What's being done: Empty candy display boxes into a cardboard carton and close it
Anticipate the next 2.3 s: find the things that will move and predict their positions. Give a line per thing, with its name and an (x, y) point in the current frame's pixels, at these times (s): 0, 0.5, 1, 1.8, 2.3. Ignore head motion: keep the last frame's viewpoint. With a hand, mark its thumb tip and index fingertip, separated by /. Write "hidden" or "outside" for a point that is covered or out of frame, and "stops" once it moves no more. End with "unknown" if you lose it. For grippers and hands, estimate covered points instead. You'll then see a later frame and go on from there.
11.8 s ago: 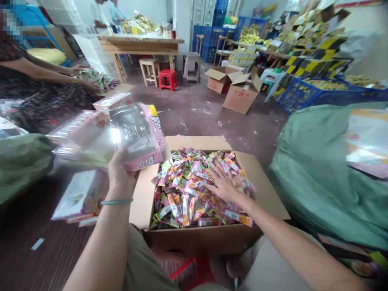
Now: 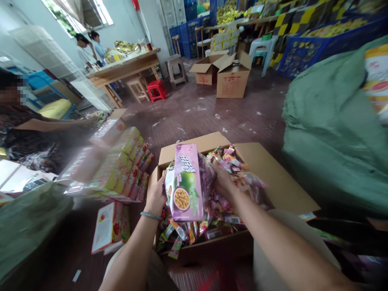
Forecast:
purple passion fruit candy display box: (188, 183) (176, 167) (183, 176) (187, 167) (193, 157)
left hand: (169, 173)/(172, 170) (167, 171)/(164, 167) (159, 167)/(168, 169) (184, 173)/(170, 156) (183, 161)/(171, 146)

